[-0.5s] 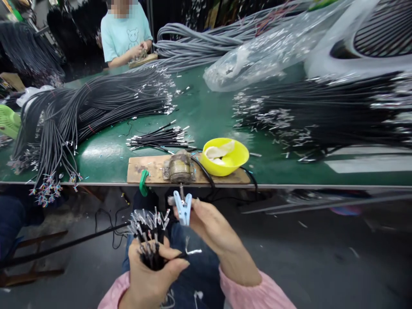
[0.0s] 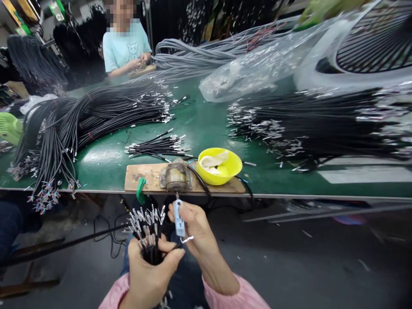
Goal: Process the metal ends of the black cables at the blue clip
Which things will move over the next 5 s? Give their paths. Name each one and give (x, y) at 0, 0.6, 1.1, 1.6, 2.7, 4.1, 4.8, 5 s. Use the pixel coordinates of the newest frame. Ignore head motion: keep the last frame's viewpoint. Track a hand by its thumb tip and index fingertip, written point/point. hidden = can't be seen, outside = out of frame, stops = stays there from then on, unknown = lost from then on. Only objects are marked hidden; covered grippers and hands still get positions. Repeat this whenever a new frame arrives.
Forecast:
bundle of black cables with metal ends: (151, 247) (155, 261) (155, 260) (158, 264) (146, 255) (148, 255) (152, 255) (155, 256)
left hand: (177, 247)/(175, 252) (176, 258)/(183, 265) (172, 255)/(175, 266) (177, 263)/(173, 268) (176, 261)/(166, 260) (172, 249)/(174, 246) (176, 252)/(177, 260) (177, 252)/(181, 265)
right hand: (178, 201)/(179, 220) (184, 241)/(186, 254) (184, 250)/(178, 263) (180, 249)/(180, 261) (186, 206)/(168, 208) (175, 241)/(178, 249) (178, 241)/(172, 253) (179, 239)/(172, 243)

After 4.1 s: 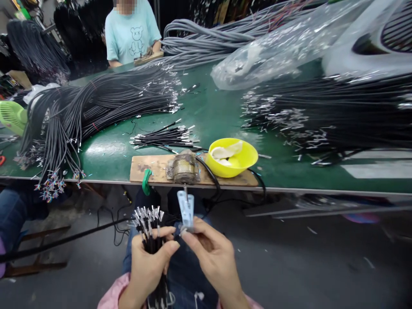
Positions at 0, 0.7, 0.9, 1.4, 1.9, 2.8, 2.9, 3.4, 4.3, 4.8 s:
bundle of black cables with metal ends: (152, 244) (157, 244) (159, 244) (161, 249) (156, 244) (156, 235) (156, 236) (162, 248) stops
left hand: (177, 239)/(179, 236) (181, 241)/(181, 249) (182, 241)/(185, 254) (182, 246)/(181, 252) (183, 248)/(179, 250) (184, 237)/(177, 237) (186, 241)/(180, 243) (184, 251)/(195, 258) (184, 254)/(173, 252) (180, 250)/(180, 259)
right hand: (181, 231)/(183, 239) (183, 232)/(177, 242) (185, 229)/(177, 233) (186, 234)/(185, 247) (179, 237)/(180, 244) (189, 187)/(192, 209) (202, 188)/(197, 213) (178, 247)/(174, 246) (188, 235)/(189, 258) (185, 233)/(175, 243)

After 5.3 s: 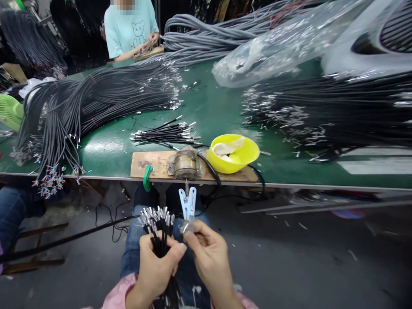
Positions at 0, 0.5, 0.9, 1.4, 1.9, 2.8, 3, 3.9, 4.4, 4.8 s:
bundle of black cables with metal ends: (160, 243) (150, 240) (158, 240) (151, 232) (157, 231) (157, 240) (160, 240) (156, 239) stops
left hand: (182, 242)/(178, 253) (170, 233)/(176, 239) (186, 251)/(179, 252) (181, 235)/(174, 238) (184, 235)/(179, 236) (176, 232)/(175, 248) (172, 230)/(173, 251) (180, 242)/(177, 244) (173, 232)/(171, 247) (168, 230)/(170, 245)
right hand: (182, 229)/(184, 239) (188, 241)/(185, 244) (190, 241)/(186, 250) (188, 185)/(178, 199) (203, 184)/(190, 200) (187, 228)/(183, 242) (183, 226)/(172, 233) (181, 226)/(176, 231) (182, 237)/(177, 221) (180, 232)/(181, 224)

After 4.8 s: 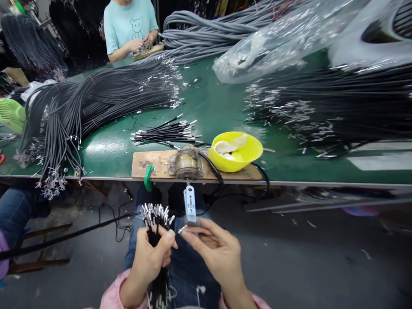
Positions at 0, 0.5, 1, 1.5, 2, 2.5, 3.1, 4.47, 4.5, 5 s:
bundle of black cables with metal ends: (157, 240) (156, 237) (155, 230) (157, 235) (161, 243) (161, 243) (162, 242) (159, 236) (159, 236) (155, 230)
left hand: (171, 230)/(172, 245) (184, 244)/(179, 247) (185, 232)/(182, 235) (188, 238)/(186, 242) (185, 245)/(186, 256) (179, 236)/(181, 256) (183, 239)/(184, 247) (185, 244)/(184, 248) (185, 244)/(184, 248) (184, 228)/(185, 237)
right hand: (182, 232)/(184, 224) (185, 231)/(182, 234) (185, 186)/(189, 205) (209, 193)/(206, 216) (186, 228)/(186, 246) (188, 229)/(185, 238) (190, 231)/(186, 239) (193, 224)/(190, 227) (194, 216)/(190, 222) (188, 187)/(185, 202)

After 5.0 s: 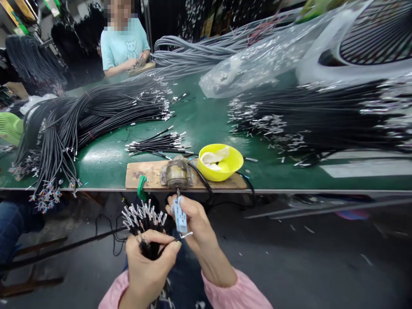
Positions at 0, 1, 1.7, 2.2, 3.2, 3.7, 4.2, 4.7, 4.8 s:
bundle of black cables with metal ends: (149, 243) (159, 256) (155, 252) (158, 254) (154, 253) (153, 251) (149, 250) (151, 241) (152, 242)
left hand: (176, 240)/(178, 250) (178, 259)/(182, 263) (170, 239)/(174, 259) (177, 247)/(177, 259) (175, 249)/(174, 260) (175, 249)/(175, 261) (177, 257)/(174, 260) (176, 242)/(177, 245) (178, 243)/(179, 247)
right hand: (178, 199)/(178, 214) (175, 243)/(178, 258) (184, 233)/(175, 236) (184, 239)/(180, 248) (185, 237)/(178, 245) (178, 246)/(178, 256) (182, 215)/(174, 219) (177, 195)/(174, 214) (183, 192)/(178, 215)

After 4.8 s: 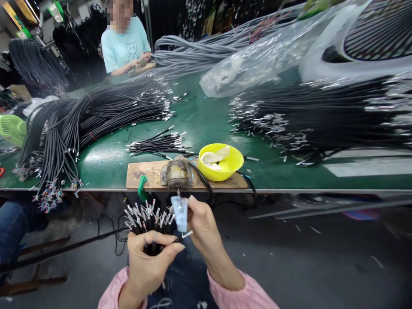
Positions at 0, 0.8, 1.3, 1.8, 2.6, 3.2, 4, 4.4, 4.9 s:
bundle of black cables with metal ends: (153, 241) (160, 255) (158, 254) (160, 253) (150, 242) (153, 249) (158, 254) stops
left hand: (179, 243)/(179, 246) (177, 256)/(188, 267) (177, 250)/(181, 261) (183, 252)/(183, 262) (178, 247)/(178, 249) (181, 251)/(180, 251) (177, 254)/(181, 256) (176, 247)/(186, 268) (183, 253)/(186, 260)
right hand: (183, 192)/(178, 215) (167, 247)/(163, 252) (178, 240)/(174, 244) (183, 240)/(184, 254) (181, 200)/(170, 205) (194, 212)/(196, 230) (182, 244)/(181, 262) (179, 244)/(178, 251) (181, 241)/(179, 249)

